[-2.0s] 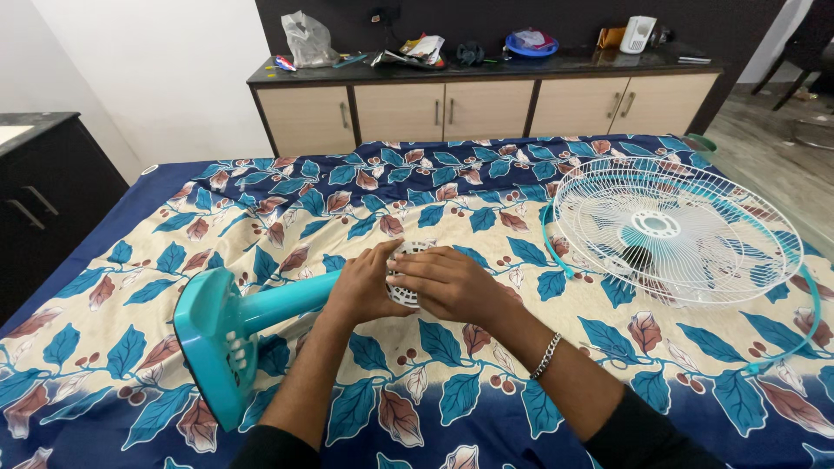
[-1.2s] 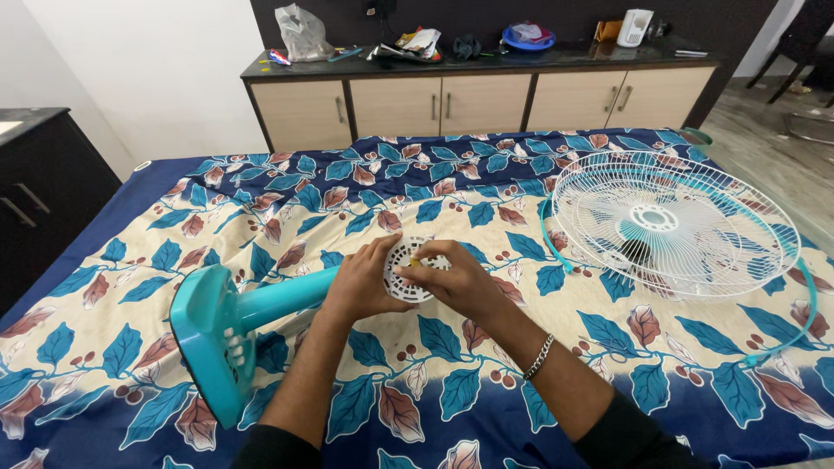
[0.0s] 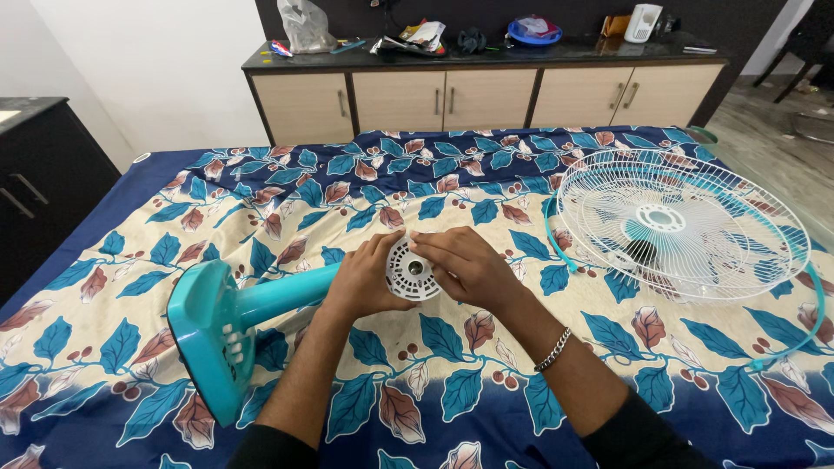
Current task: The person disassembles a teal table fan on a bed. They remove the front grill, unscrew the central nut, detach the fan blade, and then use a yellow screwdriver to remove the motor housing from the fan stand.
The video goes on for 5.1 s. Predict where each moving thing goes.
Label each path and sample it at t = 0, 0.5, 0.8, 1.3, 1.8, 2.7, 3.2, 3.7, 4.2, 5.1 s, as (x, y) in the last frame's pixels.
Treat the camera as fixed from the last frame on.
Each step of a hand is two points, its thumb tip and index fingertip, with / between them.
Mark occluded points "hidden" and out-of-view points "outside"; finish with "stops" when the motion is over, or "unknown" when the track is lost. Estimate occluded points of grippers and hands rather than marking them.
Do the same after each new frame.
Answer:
yellow screwdriver: hidden hidden hidden (414, 248) (418, 249) (421, 251) (421, 250) (418, 249) (430, 236) (450, 215)
right hand: (427, 267)/(415, 249) (423, 275)/(414, 257) (425, 265)/(413, 247) (429, 262)/(415, 238) (431, 266)/(419, 245) (429, 265)/(411, 234) (425, 263)/(414, 236) (419, 265)/(407, 237) (426, 262)/(413, 243) (431, 225)/(429, 214)

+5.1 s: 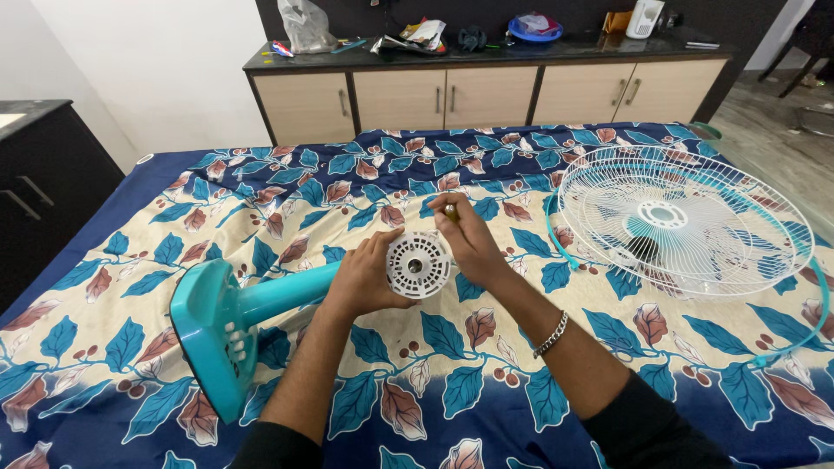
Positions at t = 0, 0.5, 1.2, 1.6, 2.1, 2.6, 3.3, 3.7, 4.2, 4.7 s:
yellow screwdriver: (450, 212) (412, 246) (412, 241) (419, 237) (421, 244) (426, 250) (422, 251) (417, 252) (488, 235) (517, 281)
right hand: (431, 222)/(428, 212) (416, 255)/(405, 245) (418, 260)/(394, 235) (415, 255)/(414, 244) (419, 260)/(414, 246) (426, 259)/(408, 248) (429, 250)/(409, 246) (419, 248)/(410, 237) (471, 239)/(471, 232) (521, 290)/(514, 283)

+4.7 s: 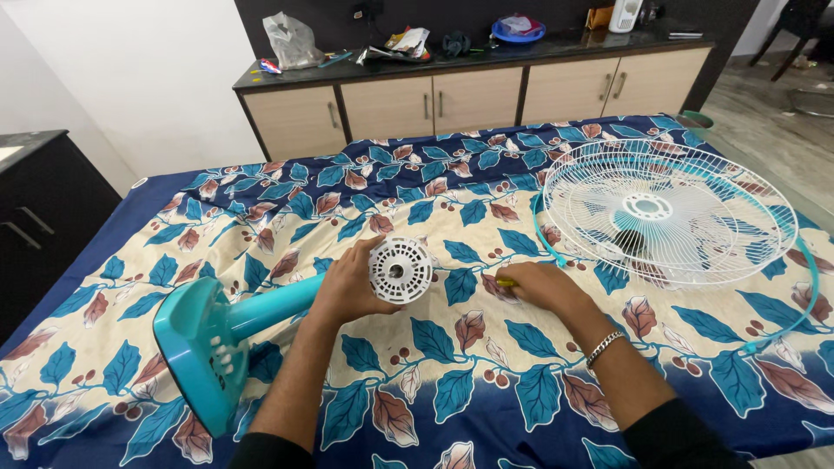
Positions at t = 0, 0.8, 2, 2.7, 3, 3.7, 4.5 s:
yellow screwdriver: (506, 283) (451, 250) (439, 267) hidden hidden hidden hidden
right hand: (509, 291)/(502, 284) (453, 250)/(451, 247) (423, 272)/(436, 260) (404, 291)/(398, 274) (411, 296)/(389, 283) (417, 296)/(399, 285) (412, 288)/(390, 276)

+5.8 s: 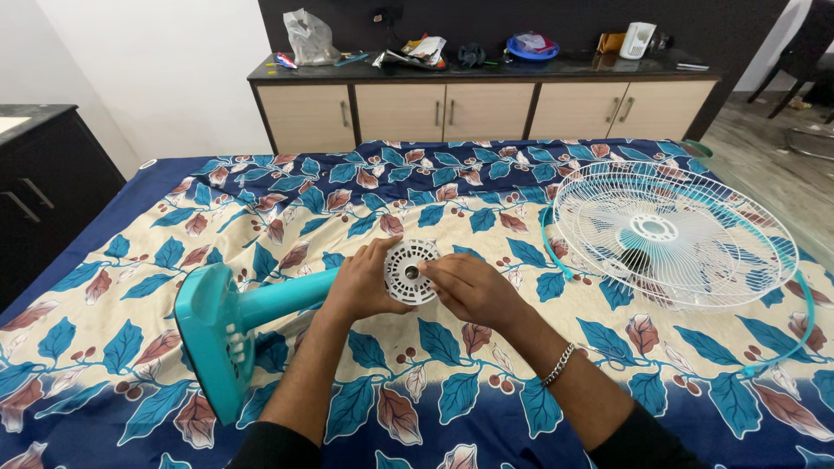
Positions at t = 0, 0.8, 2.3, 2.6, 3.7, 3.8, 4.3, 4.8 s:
right hand: (434, 289)/(422, 271) (424, 297)/(415, 279) (431, 290)/(416, 272) (429, 287)/(414, 268) (421, 283)/(406, 266) (424, 286)/(404, 268) (436, 280)/(410, 271) (434, 281)/(435, 265)

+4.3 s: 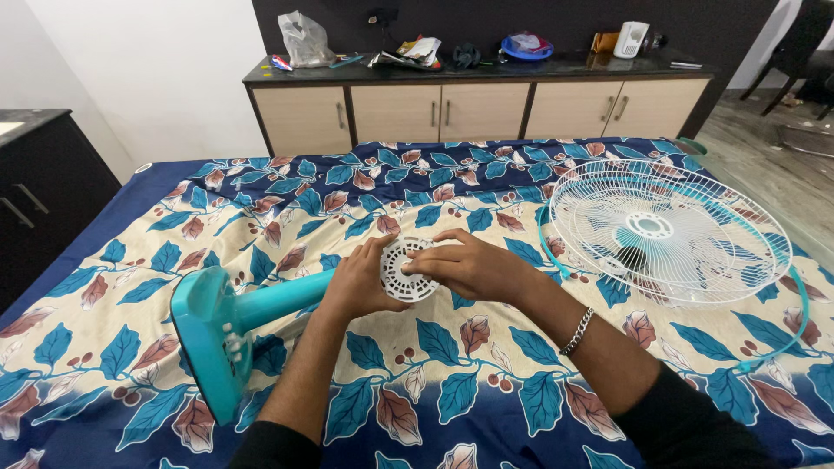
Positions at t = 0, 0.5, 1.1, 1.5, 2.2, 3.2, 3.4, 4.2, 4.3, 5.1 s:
yellow screwdriver: hidden (433, 274) (444, 271) (438, 264) (436, 265) (456, 246) (446, 257) (439, 259) (441, 258) (466, 246)
right hand: (432, 280)/(407, 272) (431, 281)/(431, 265) (437, 296)/(440, 275) (427, 282)/(426, 265) (436, 279)/(424, 254) (438, 251)/(447, 241) (431, 270)/(439, 252) (428, 268)/(432, 255) (430, 269)/(434, 256) (449, 252)/(454, 237)

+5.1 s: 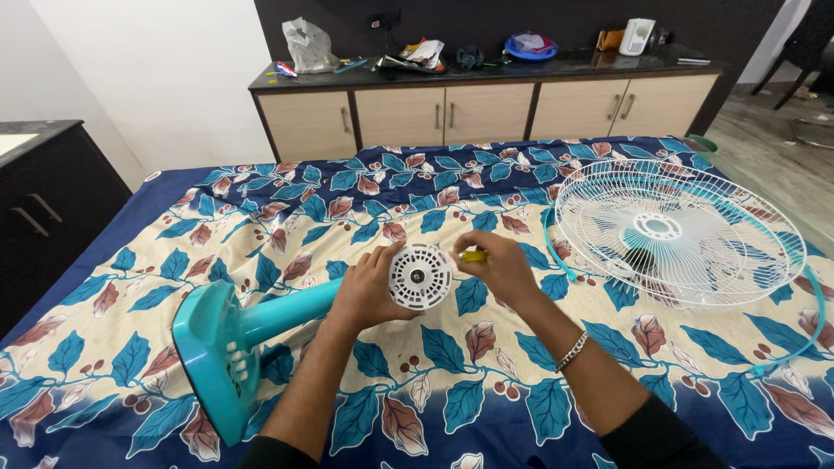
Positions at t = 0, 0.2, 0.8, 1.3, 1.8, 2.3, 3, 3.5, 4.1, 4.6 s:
yellow screwdriver: (470, 257) (509, 244) (535, 283) (490, 259) (454, 291) (445, 292) (428, 295) hidden hidden hidden
right hand: (453, 263)/(458, 248) (489, 255)/(495, 248) (524, 298)/(526, 292) (486, 256)/(482, 254) (449, 299)/(451, 281) (436, 304)/(442, 284) (410, 321)/(407, 300) (415, 322)/(400, 308) (424, 310)/(414, 295) (424, 327)/(417, 308)

